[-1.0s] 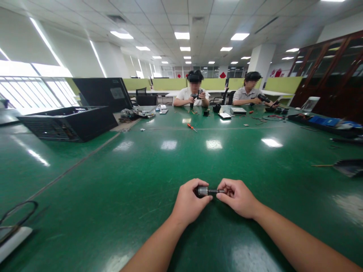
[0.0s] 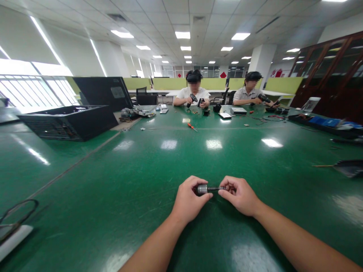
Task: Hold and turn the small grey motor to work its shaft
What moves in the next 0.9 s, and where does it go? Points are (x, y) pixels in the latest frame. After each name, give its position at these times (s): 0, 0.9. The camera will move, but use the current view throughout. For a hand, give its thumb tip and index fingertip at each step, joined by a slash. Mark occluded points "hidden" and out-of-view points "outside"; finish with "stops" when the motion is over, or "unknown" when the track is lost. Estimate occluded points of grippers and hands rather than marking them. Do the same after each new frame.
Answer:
left hand: (210, 195)/(208, 185) (208, 189)/(203, 178)

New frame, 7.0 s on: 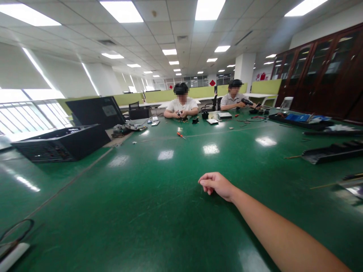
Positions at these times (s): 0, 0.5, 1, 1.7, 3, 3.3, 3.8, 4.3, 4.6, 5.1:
right hand: (200, 182)/(199, 184) (200, 184)/(199, 185) (201, 188)/(198, 183) (199, 199)/(194, 188) (197, 196)/(196, 195) stops

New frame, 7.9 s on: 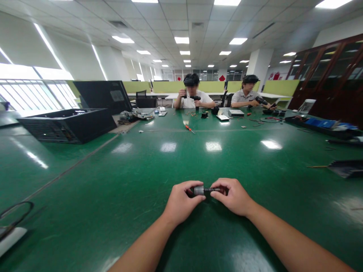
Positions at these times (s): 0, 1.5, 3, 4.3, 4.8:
right hand: (212, 193)/(211, 193) (213, 188)/(213, 187) (215, 186)/(215, 187) (216, 177)/(220, 184) (221, 175)/(224, 183)

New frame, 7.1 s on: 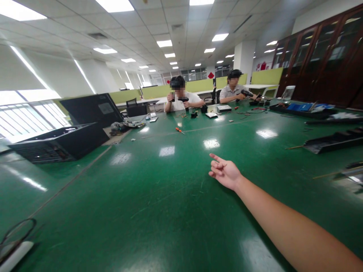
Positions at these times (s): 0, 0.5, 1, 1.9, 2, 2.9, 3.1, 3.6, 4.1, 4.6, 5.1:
right hand: (218, 169)/(212, 156) (218, 167)/(214, 156) (212, 174)/(209, 158) (197, 192)/(192, 185) (198, 192)/(193, 184) (197, 192)/(195, 191) stops

